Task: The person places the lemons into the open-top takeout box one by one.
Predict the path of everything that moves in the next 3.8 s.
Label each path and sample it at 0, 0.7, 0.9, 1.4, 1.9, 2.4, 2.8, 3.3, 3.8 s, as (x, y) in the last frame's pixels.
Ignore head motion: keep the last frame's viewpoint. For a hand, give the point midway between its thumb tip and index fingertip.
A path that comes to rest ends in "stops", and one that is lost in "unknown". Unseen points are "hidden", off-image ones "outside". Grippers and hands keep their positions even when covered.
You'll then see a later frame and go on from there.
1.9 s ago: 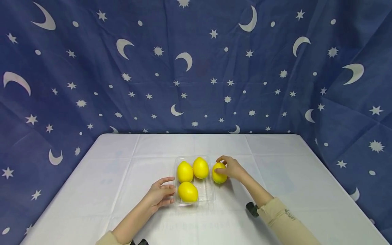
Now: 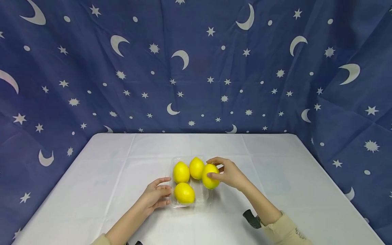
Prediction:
yellow lemon: (211, 176) (203, 181) (201, 182) (200, 185) (199, 187) stops
right hand: (208, 170) (198, 174) (197, 175) (194, 179) (193, 182) (192, 184) (193, 186) stops

